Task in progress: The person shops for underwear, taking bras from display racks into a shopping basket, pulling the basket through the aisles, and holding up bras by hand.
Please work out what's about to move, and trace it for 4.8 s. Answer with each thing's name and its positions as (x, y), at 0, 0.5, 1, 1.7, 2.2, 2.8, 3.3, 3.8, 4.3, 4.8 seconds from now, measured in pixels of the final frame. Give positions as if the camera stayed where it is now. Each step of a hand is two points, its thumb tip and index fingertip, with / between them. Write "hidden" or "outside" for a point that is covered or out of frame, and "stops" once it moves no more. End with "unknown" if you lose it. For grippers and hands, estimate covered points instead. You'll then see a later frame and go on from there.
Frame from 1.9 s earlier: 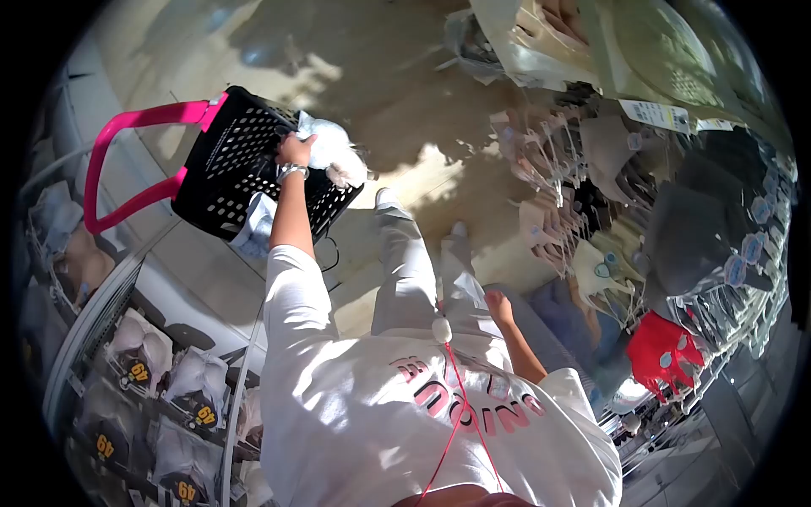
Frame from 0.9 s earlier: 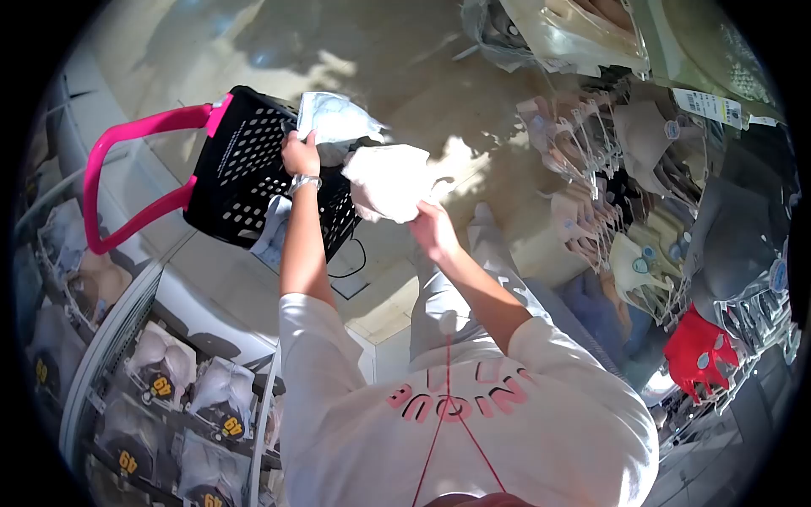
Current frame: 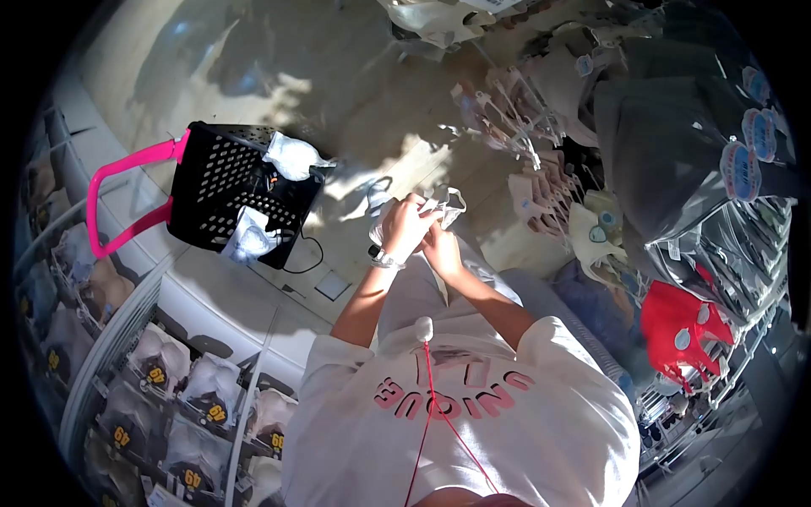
beige bra: (418, 218) (440, 179) (410, 177) (386, 319) (330, 482) (366, 470) (370, 471) (358, 477) (346, 459) (317, 478)
white plastic hanger: hidden hidden (521, 132) (566, 179) (399, 373) (334, 401) (347, 413) (330, 406) (330, 403) (309, 422)
left hand: (433, 210)/(424, 207) (443, 208)/(446, 208) (408, 215)/(413, 214) (383, 308)/(386, 301) (346, 440)/(339, 434) (327, 431)/(334, 426) (323, 435)/(327, 434) (316, 435)/(319, 429) (307, 422)/(306, 414) (292, 444)/(292, 436)
right hand: (421, 237)/(425, 223) (490, 198)/(495, 185) (532, 157)/(533, 155) (571, 215)/(573, 218) (452, 366)/(446, 359) (374, 405)/(373, 405) (375, 426)/(377, 425) (368, 417)/(366, 417) (362, 425)/(359, 424) (356, 438)/(347, 440)

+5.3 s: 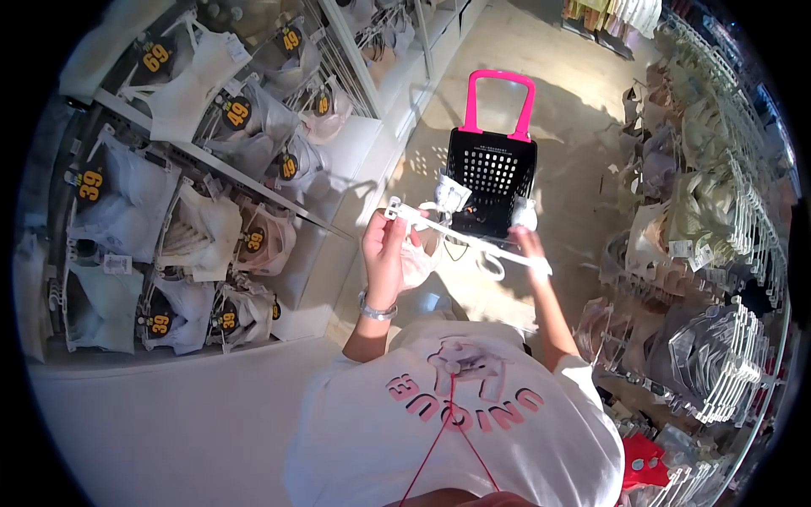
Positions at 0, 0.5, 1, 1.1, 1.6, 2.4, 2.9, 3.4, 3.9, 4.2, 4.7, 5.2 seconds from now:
beige bra: (416, 260) (417, 285) (422, 246) (434, 248) (460, 267) (477, 268) (462, 284) (477, 268) (479, 265) (505, 271) (533, 278) (570, 341)
white plastic hanger: (469, 241) (444, 258) (396, 201) (405, 196) (455, 222) (484, 230) (481, 254) (502, 230) (498, 231) (518, 244) (553, 281) (585, 348)
left hand: (401, 218)/(408, 210) (362, 248)/(369, 234) (325, 233)/(330, 226) (332, 227)/(339, 221) (394, 220)/(400, 218) (415, 218)/(429, 214) (410, 230)/(421, 234) (420, 221)/(436, 218) (436, 224)/(443, 221) (456, 225)/(461, 227) (524, 274)/(524, 278) (555, 341)/(553, 330)
right hand: (522, 228)/(516, 226) (475, 219)/(466, 220) (538, 210)/(530, 205) (540, 214)/(530, 210) (533, 222)/(533, 217) (561, 240)/(557, 235) (522, 290)/(528, 263) (550, 244)/(547, 237) (544, 240)/(537, 244) (561, 272)/(559, 280) (547, 340)/(572, 336) (550, 396)/(549, 397)

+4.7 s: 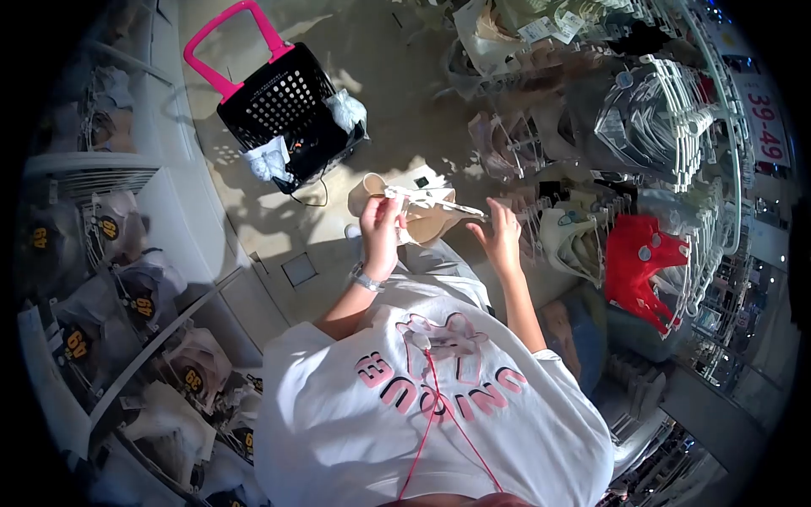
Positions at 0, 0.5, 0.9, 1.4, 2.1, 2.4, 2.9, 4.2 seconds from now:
beige bra: (408, 212) (495, 205) (522, 186) (503, 194) (513, 166) (507, 150) (500, 133) (484, 135)
white plastic hanger: (433, 200) (516, 201) (538, 187) (520, 185) (516, 146) (511, 142) (507, 126) (494, 135)
pale pink bra on hanger: (488, 139) (488, 139) (488, 139) (493, 133) (476, 132) (482, 132) (480, 133) (470, 132)
left hand: (395, 197)/(398, 199) (477, 202)/(466, 193) (501, 174)/(493, 175) (514, 158)/(514, 164) (504, 161)/(505, 166) (501, 165)/(501, 167) (504, 164)/(506, 170) (420, 223)/(419, 221)
right hand: (472, 223)/(493, 200) (515, 248)/(515, 248) (527, 235)/(524, 236) (510, 228)/(508, 231) (515, 177)/(515, 181) (519, 172)/(519, 174) (516, 161)/(516, 164) (441, 226)/(443, 215)

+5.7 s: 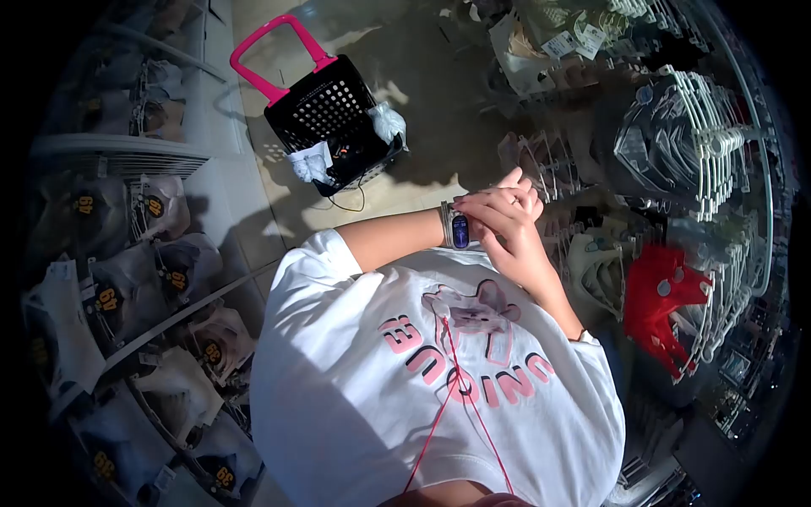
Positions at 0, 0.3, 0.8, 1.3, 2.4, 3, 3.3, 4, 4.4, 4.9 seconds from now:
black shopping basket with pink handle: (329, 120) (329, 120) (329, 120) (329, 120) (310, 102) (310, 64) (310, 52) (297, 29) (302, 19) (299, 5)
left hand: (515, 213)/(515, 205) (527, 194)/(526, 185) (463, 161)/(465, 151) (336, 171)/(332, 176) (337, 157)/(344, 161) (336, 96)/(342, 102) (328, 98)/(333, 103) (276, 34)/(286, 34) (258, 29)/(268, 25) (254, 13)/(264, 11)
right hand: (484, 229)/(467, 207) (501, 186)/(496, 183) (415, 167)/(414, 171) (347, 86)/(346, 79) (286, 4)/(293, 2) outside outside outside/(306, 4) outside outside

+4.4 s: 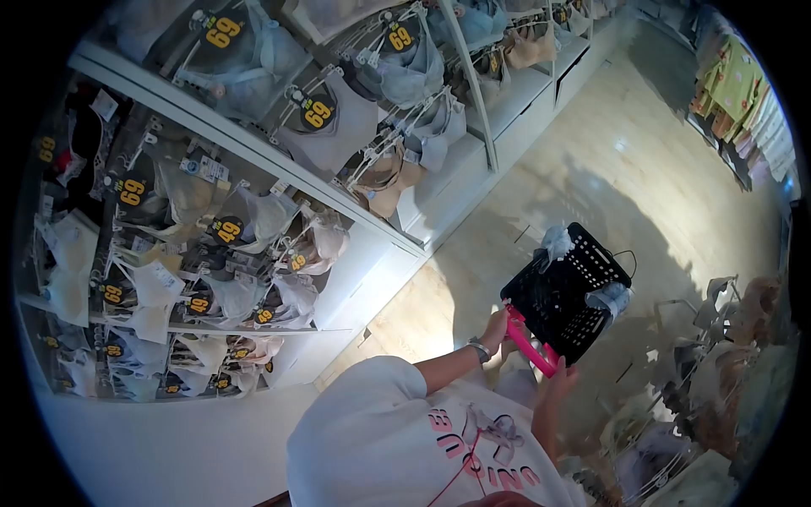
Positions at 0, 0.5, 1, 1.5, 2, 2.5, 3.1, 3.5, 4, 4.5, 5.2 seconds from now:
black shopping basket with pink handle: (564, 295) (580, 281) (581, 272) (585, 273) (588, 270) (614, 258) (623, 255) stops
blue-gray lace bra with wide band: (610, 299) (610, 299) (610, 299) (610, 299) (609, 290) (616, 286) (623, 245) (645, 285) (639, 354) (649, 367) (646, 398)
left hand: (507, 310)/(518, 315) (529, 291)/(538, 296) (541, 277)/(546, 280) (548, 274)/(543, 275) (558, 266)/(557, 270) (554, 264)/(553, 270) (599, 213)/(593, 210) (684, 266)/(691, 263) (679, 356)/(693, 350) (688, 367)/(702, 360) (702, 388)/(711, 383)
right hand: (565, 355)/(569, 359) (578, 341)/(582, 343) (616, 284)/(615, 292) (630, 278)/(620, 283) (639, 284)/(627, 288) (652, 281)/(652, 282) (709, 263)/(700, 248) (728, 336)/(726, 313) (705, 398)/(707, 394) (704, 431)/(707, 425) (698, 459)/(700, 457)

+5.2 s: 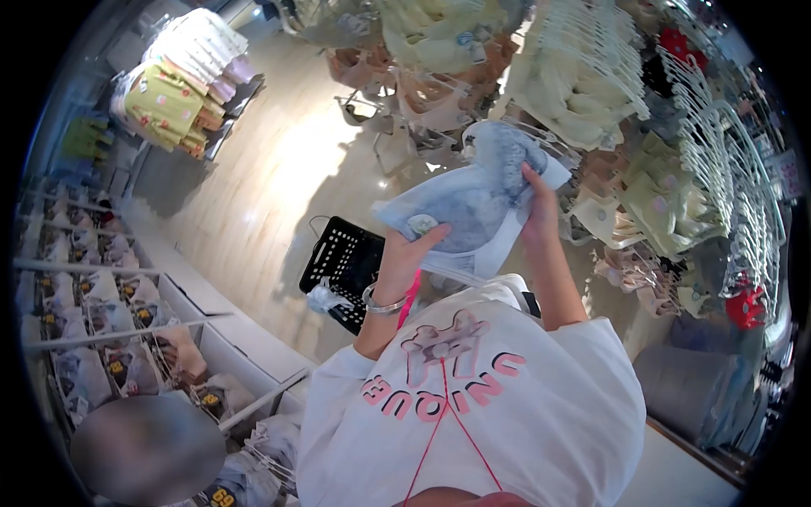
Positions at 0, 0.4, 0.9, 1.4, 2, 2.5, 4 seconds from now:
blue-gray lace bra with wide band: (471, 203) (446, 213) (346, 270) (346, 343) (466, 422) (531, 446) outside
left hand: (445, 230)/(437, 207) (409, 243)/(407, 215) (263, 330)/(267, 305) (352, 419)/(340, 369) outside/(513, 491) (586, 484)/(580, 473) outside
right hand: (524, 167)/(520, 156) (491, 170)/(482, 164) (403, 190)/(372, 205) (326, 280)/(352, 306) (376, 360)/(365, 372) (444, 445)/(420, 448) outside

